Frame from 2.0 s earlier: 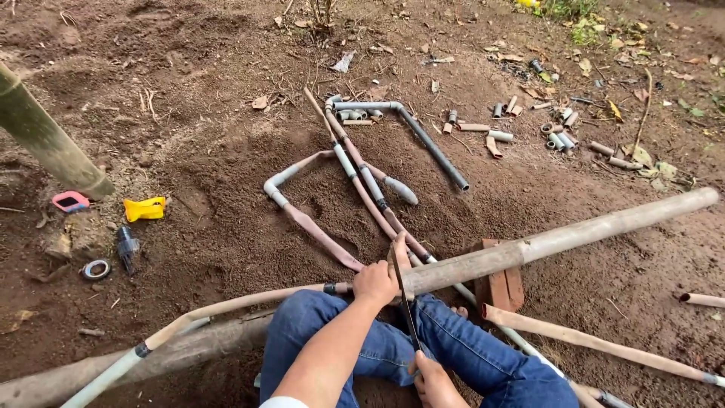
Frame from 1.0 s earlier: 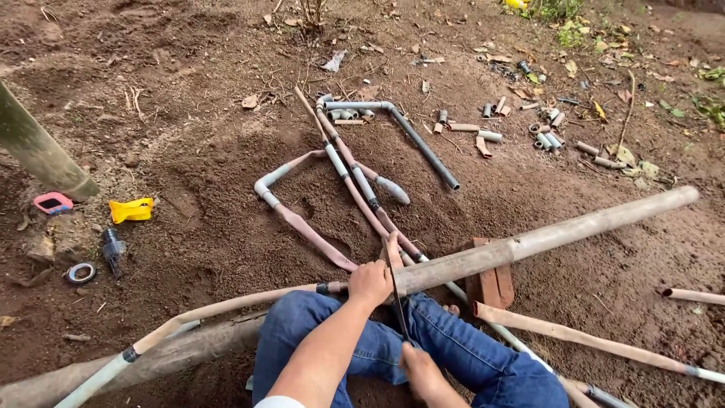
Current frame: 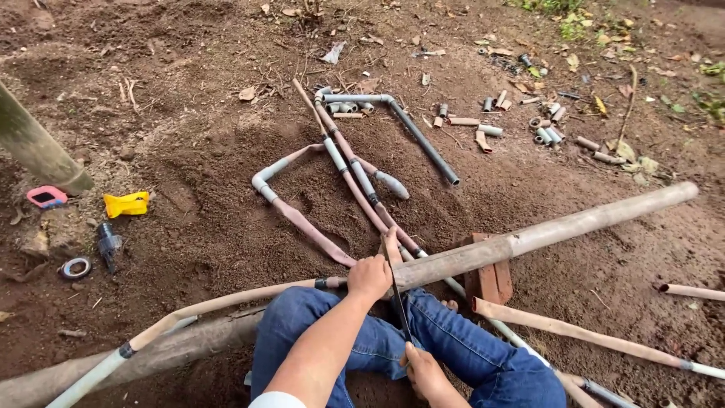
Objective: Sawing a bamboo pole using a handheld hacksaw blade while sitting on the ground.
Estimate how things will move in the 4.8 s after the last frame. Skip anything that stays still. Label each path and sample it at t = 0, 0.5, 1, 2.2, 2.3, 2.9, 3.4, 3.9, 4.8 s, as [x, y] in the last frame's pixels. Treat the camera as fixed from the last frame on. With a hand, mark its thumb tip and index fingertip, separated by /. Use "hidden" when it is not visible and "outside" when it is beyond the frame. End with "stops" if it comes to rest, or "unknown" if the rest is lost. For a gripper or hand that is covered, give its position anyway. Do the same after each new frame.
dark hacksaw blade: [398, 295] [397, 303] [399, 310] [399, 297] [398, 292] [400, 291] [404, 305] [403, 297] [399, 287]
left hand: [383, 263]/[379, 270] [383, 266]/[378, 270] [382, 267]/[377, 273] [385, 288]/[383, 288] [384, 286]/[383, 288] [383, 282]/[382, 281] stops
right hand: [411, 341]/[403, 365] [409, 357]/[405, 381] [413, 364]/[410, 393] [418, 344]/[411, 333] [417, 331]/[409, 320] [424, 341]/[414, 331] [424, 355]/[415, 343] [422, 352]/[414, 341] [418, 332]/[410, 323]

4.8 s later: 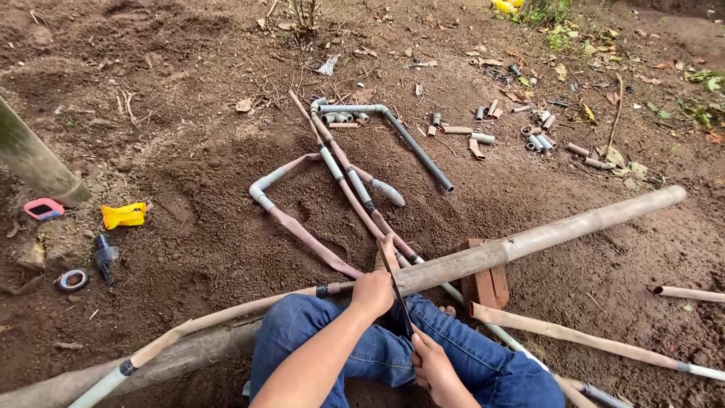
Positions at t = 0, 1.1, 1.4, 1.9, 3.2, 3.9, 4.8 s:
dark hacksaw blade: [397, 292] [402, 304] [398, 293] [397, 294] [402, 301] [415, 305] [404, 293]
left hand: [384, 287]/[383, 286] [385, 286]/[384, 285] [384, 284]/[384, 284] [385, 286]/[384, 285] [387, 288]/[384, 285] [396, 271]/[388, 235] [389, 281]/[389, 278]
right hand: [416, 336]/[408, 328] [426, 358]/[416, 349] [418, 340]/[411, 334] [418, 343]/[411, 336] [420, 346]/[411, 342] [436, 343]/[416, 358] [426, 330]/[409, 347]

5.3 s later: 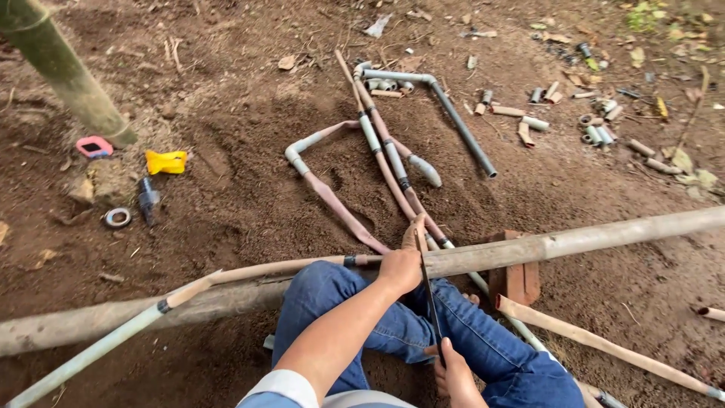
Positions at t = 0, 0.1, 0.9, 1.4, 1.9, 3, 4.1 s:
dark hacksaw blade: [429, 295] [426, 287] [425, 289] [422, 288] [418, 284] [417, 287] [430, 279]
long bent tan and pale blue pipe with black taped joints: [216, 278] [215, 278] [216, 285] [207, 289] [207, 283] [312, 263] [212, 274]
left hand: [413, 264]/[412, 251] [412, 267]/[410, 261] [413, 268]/[406, 248] [416, 273]/[412, 267] [412, 275]/[409, 252] [411, 278]/[407, 259] [412, 272]/[412, 265]
right hand: [450, 339]/[425, 355] [445, 331]/[422, 345] [439, 341]/[418, 356] [432, 344]/[418, 360] [426, 343]/[414, 357] [423, 342]/[415, 356] [445, 353]/[448, 314]

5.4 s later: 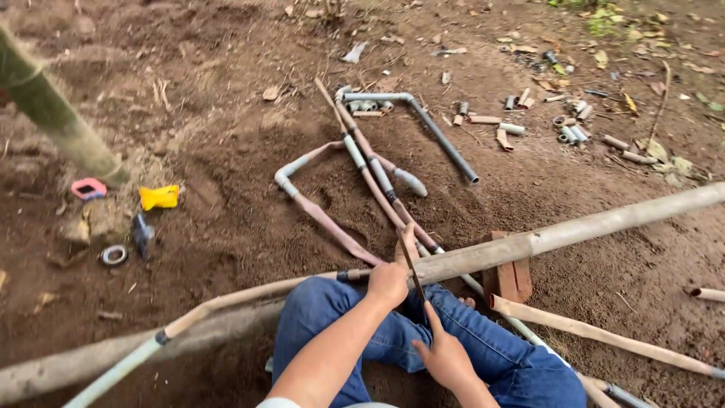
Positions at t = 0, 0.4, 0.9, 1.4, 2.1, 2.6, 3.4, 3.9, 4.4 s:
dark hacksaw blade: [413, 275] [415, 284] [421, 293] [419, 287] [414, 292] [408, 272] [412, 270] [401, 280] [411, 282]
long bent tan and pale blue pipe with black taped joints: [206, 307] [204, 310] [208, 311] [208, 313] [343, 272] [346, 273] [345, 277] [342, 281] [348, 273]
left hand: [400, 279]/[398, 276] [402, 277]/[398, 276] [409, 280]/[404, 280] [406, 276]/[400, 273] [398, 276]/[389, 264] [392, 273]/[389, 272] [401, 274]/[397, 277] [407, 233]/[411, 243] [395, 273]/[394, 272]
right hand: [418, 345]/[430, 304] [423, 363]/[433, 317] [425, 376]/[440, 331] [422, 372]/[437, 326] [430, 373]/[425, 332] [406, 344]/[417, 303] [412, 341]/[424, 301] [405, 350]/[413, 311] [427, 357]/[422, 315]

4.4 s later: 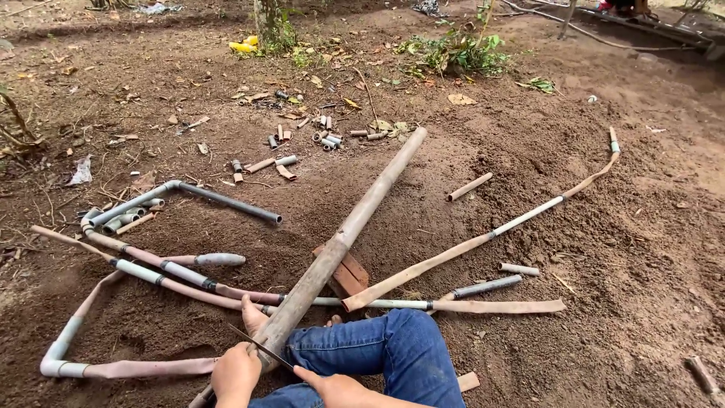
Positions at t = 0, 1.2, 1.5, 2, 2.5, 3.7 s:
dark hacksaw blade: [266, 350] [263, 344] [262, 346] [265, 356] [291, 348] [279, 357]
long bent tan and pale blue pipe with black taped joints: [202, 398] outside outside outside outside outside
right hand: [322, 400]/[297, 369] [296, 401]/[283, 357] outside/[287, 367] outside/[296, 376] outside/[317, 366] outside/[306, 372]

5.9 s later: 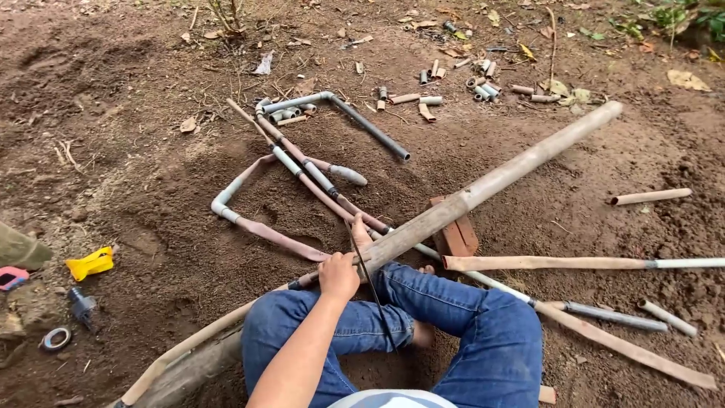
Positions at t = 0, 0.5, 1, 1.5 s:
dark hacksaw blade: [372, 286] [377, 281] [370, 265] [362, 248]
long bent tan and pale blue pipe with black taped joints: [162, 362] [240, 313] [296, 280] [305, 279]

